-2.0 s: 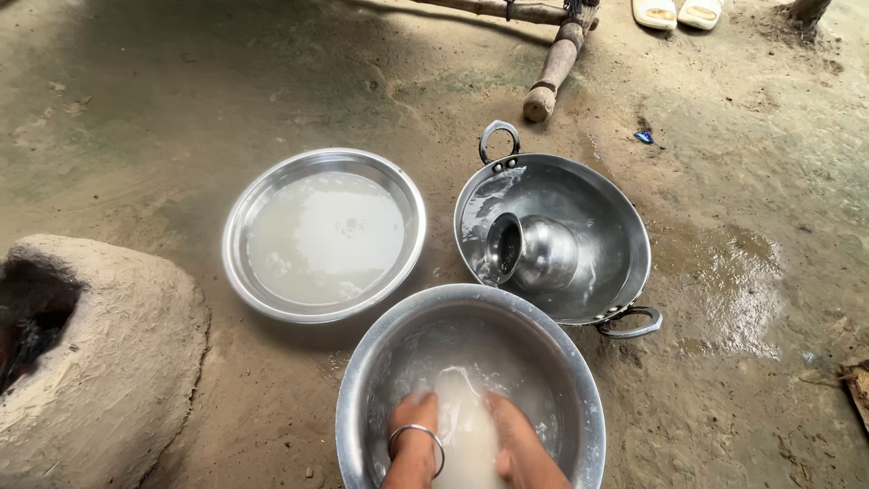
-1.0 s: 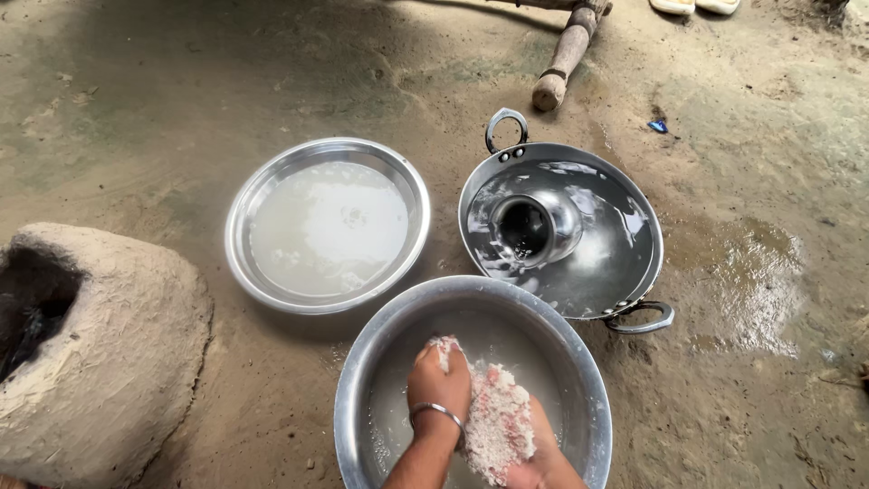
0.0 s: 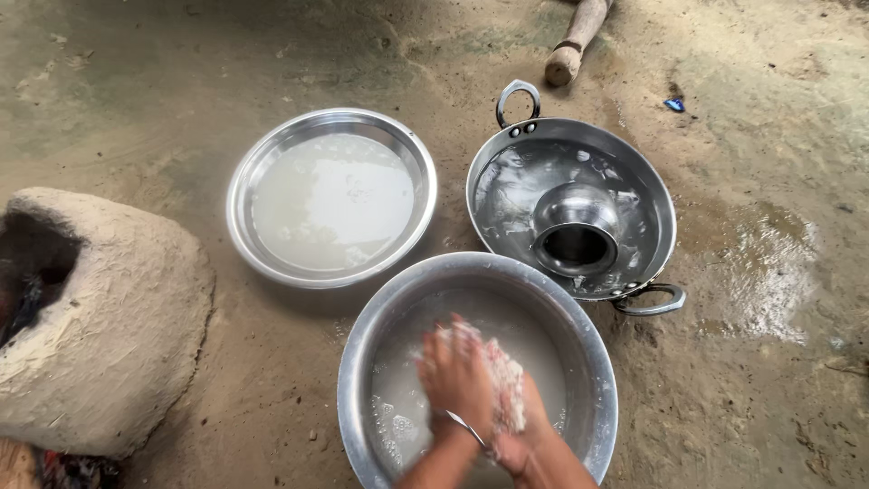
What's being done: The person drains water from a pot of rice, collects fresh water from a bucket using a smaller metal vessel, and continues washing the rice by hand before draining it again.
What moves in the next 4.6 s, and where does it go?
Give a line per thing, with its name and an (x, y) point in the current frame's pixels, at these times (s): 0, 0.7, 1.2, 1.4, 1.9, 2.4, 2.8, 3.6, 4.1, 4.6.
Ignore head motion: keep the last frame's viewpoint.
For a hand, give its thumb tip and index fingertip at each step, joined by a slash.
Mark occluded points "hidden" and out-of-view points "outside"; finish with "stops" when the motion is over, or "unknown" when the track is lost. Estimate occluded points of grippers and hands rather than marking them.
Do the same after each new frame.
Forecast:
white rice: (500, 383) (461, 404) (482, 373) (480, 397) (476, 393) (491, 394) (480, 360) (459, 359) (463, 390) (469, 399)
left hand: (474, 354)/(457, 322) (410, 358)/(415, 366) (487, 364)/(473, 358) (451, 334)/(452, 330) (439, 324)/(437, 332) (467, 358)/(455, 321) (441, 323)/(436, 326) (441, 323)/(452, 338) (434, 360)/(415, 357) (441, 365)/(443, 366)
right hand: (491, 347)/(455, 345) (508, 368)/(489, 366) (489, 352)/(459, 350) (481, 355)/(454, 353) (477, 353)/(448, 352) (483, 355)/(444, 348) (499, 350)/(473, 344) (468, 330)/(455, 331) (495, 358)/(496, 358) (481, 369)/(467, 371)

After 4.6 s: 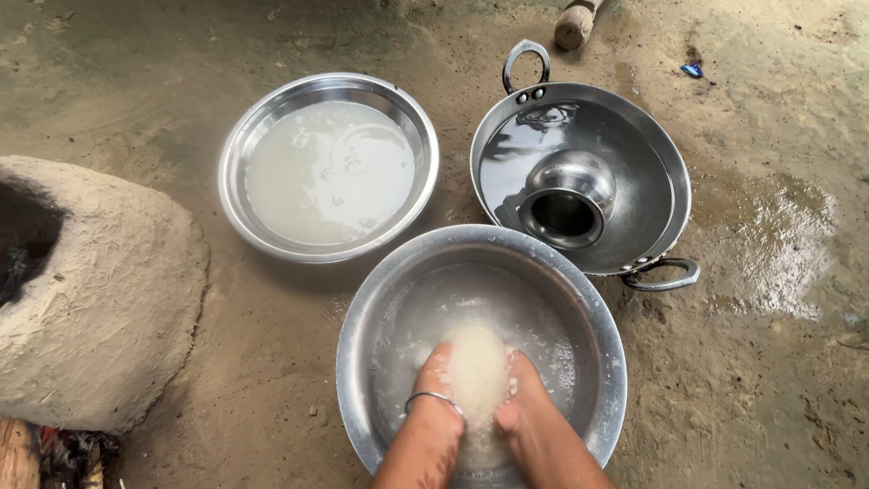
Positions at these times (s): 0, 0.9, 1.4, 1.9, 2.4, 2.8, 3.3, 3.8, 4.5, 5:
large aluminium pot: (481, 361) (481, 361) (481, 361) (481, 361) (481, 361) (481, 361) (481, 361) (481, 361) (481, 361) (493, 333)
white rice: (477, 369) (500, 356) (505, 360) hidden hidden hidden hidden hidden hidden hidden
left hand: (448, 336)/(450, 337) (456, 306)/(447, 301) (480, 317)/(452, 287) (450, 320)/(440, 291) (446, 355)/(441, 317) (452, 304)/(461, 311) (463, 338)/(456, 297) (499, 322)/(494, 270) (480, 326)/(480, 289) (396, 300)/(398, 231)
right hand: (489, 340)/(474, 341) (489, 311)/(452, 314) (497, 321)/(460, 319) (472, 322)/(479, 304) (482, 358)/(474, 323) (496, 293)/(479, 298) (474, 318)/(492, 292) (527, 284)/(526, 273) (510, 315)/(506, 295) (565, 300)/(582, 240)

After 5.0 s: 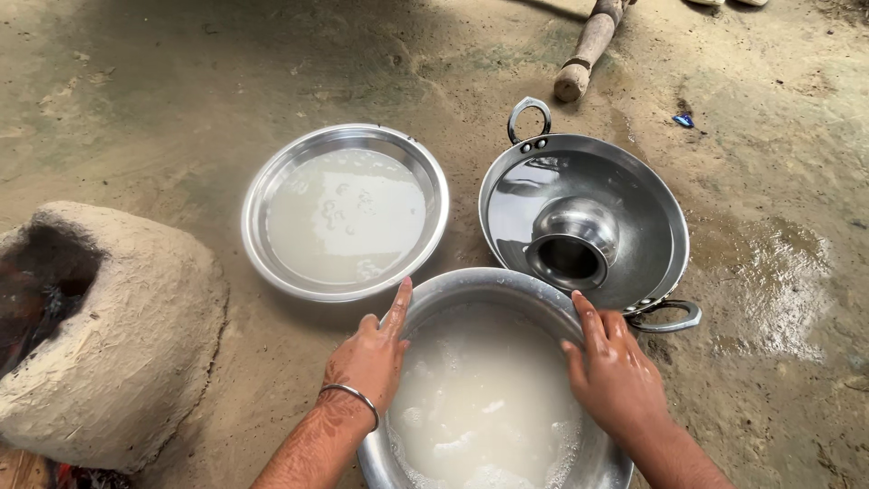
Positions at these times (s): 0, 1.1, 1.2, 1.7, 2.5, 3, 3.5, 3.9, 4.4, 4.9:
large aluminium pot: (492, 391) (467, 393) (467, 388) (467, 388) (456, 377) (418, 358) (380, 341) (360, 324) (370, 303) (362, 297)
white rice: hidden hidden hidden hidden hidden hidden hidden (386, 394) (386, 365) (374, 356)
left hand: (403, 345)/(406, 279) (387, 334)/(390, 277) (386, 331)/(392, 274) (370, 352)/(367, 303) (337, 356)/(336, 323) (288, 342)/(297, 309) (241, 311)/(257, 281) (226, 278)/(243, 253) (251, 271)/(268, 256) (253, 268)/(272, 255)
right hand: (566, 349)/(581, 290) (543, 342)/(550, 288) (545, 342)/(553, 288) (543, 342)/(549, 285) (540, 326)/(529, 296) (505, 284)/(493, 265) (477, 249)/(460, 230) (457, 218)/(447, 200) (466, 216)/(458, 202) (461, 215)/(456, 205)

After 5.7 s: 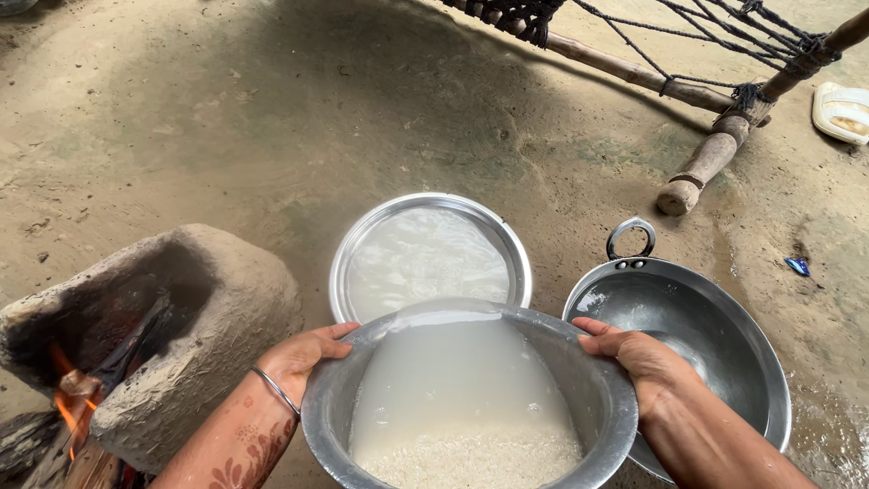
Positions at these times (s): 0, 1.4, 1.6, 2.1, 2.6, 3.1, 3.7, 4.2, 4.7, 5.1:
large aluminium pot: (468, 401) (464, 374) (465, 372) (466, 370) (466, 372) (465, 372) (468, 375) (473, 375) (474, 376) (479, 383)
white rice: (468, 459) (467, 433) (469, 430) (469, 416) (468, 411) (468, 409) (469, 407) (475, 403) stops
left hand: (350, 348)/(364, 332) (347, 342)/(325, 326) (349, 342)/(325, 327) (352, 345)/(330, 329) (351, 347)/(329, 330) (353, 351)/(341, 336) (352, 356)/(359, 352) (355, 357)/(362, 354) (357, 362)/(367, 359) (358, 365)/(363, 364)
right hand: (585, 343)/(572, 321) (582, 332)/(574, 311) (581, 331)/(575, 309) (584, 331)/(579, 310) (584, 331)/(577, 309) (582, 331)/(575, 304) (585, 333)/(578, 306) (592, 330)/(587, 303) (593, 334)/(592, 300) (598, 340)/(599, 304)

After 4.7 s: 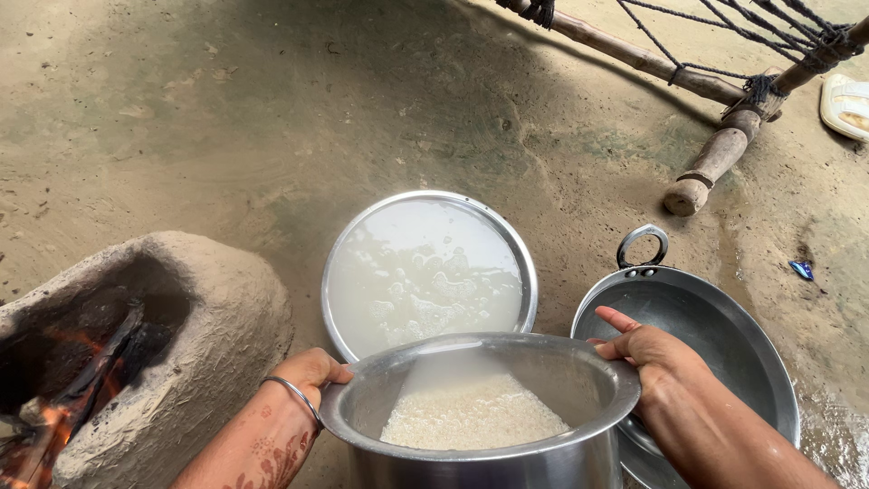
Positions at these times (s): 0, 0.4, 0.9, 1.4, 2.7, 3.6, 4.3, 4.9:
large aluminium pot: (479, 410) (484, 415) (490, 445) (508, 480) (482, 475) stops
small round steel vessel: hidden hidden (660, 387) (660, 387) (669, 369) (609, 417) (564, 441) (711, 360)
white rice: (472, 416) (477, 419) (471, 456) (491, 488) (483, 485) stops
left hand: (347, 373)/(357, 368) (348, 377)/(354, 374) (353, 402)/(335, 380) (374, 453)/(360, 446) outside/(387, 470) outside/(385, 471) stops
right hand: (602, 351)/(600, 312) (607, 357)/(607, 316) (623, 416)/(612, 375) (648, 480)/(632, 434) (712, 442)/(705, 420) (596, 472)/(579, 403) outside/(518, 433) (728, 436)/(731, 385)

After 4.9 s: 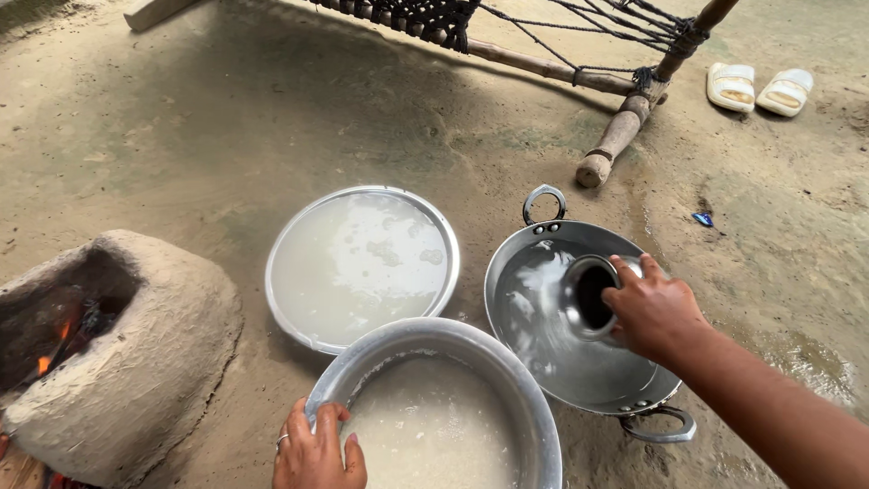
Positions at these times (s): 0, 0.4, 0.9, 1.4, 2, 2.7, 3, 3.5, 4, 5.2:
small round steel vessel: (608, 296) (621, 291) (573, 305) (553, 304) (503, 325) (470, 349) (471, 363) (515, 305) (587, 307) (535, 301)
right hand: (606, 342)/(609, 303) (616, 318)/(597, 307) (577, 331)/(564, 318) (579, 345)/(579, 317) (506, 361)/(506, 337) (452, 391)/(408, 350) (452, 405)/(420, 368) (517, 353)/(531, 324) (588, 339)/(578, 323) (547, 343)/(555, 316)

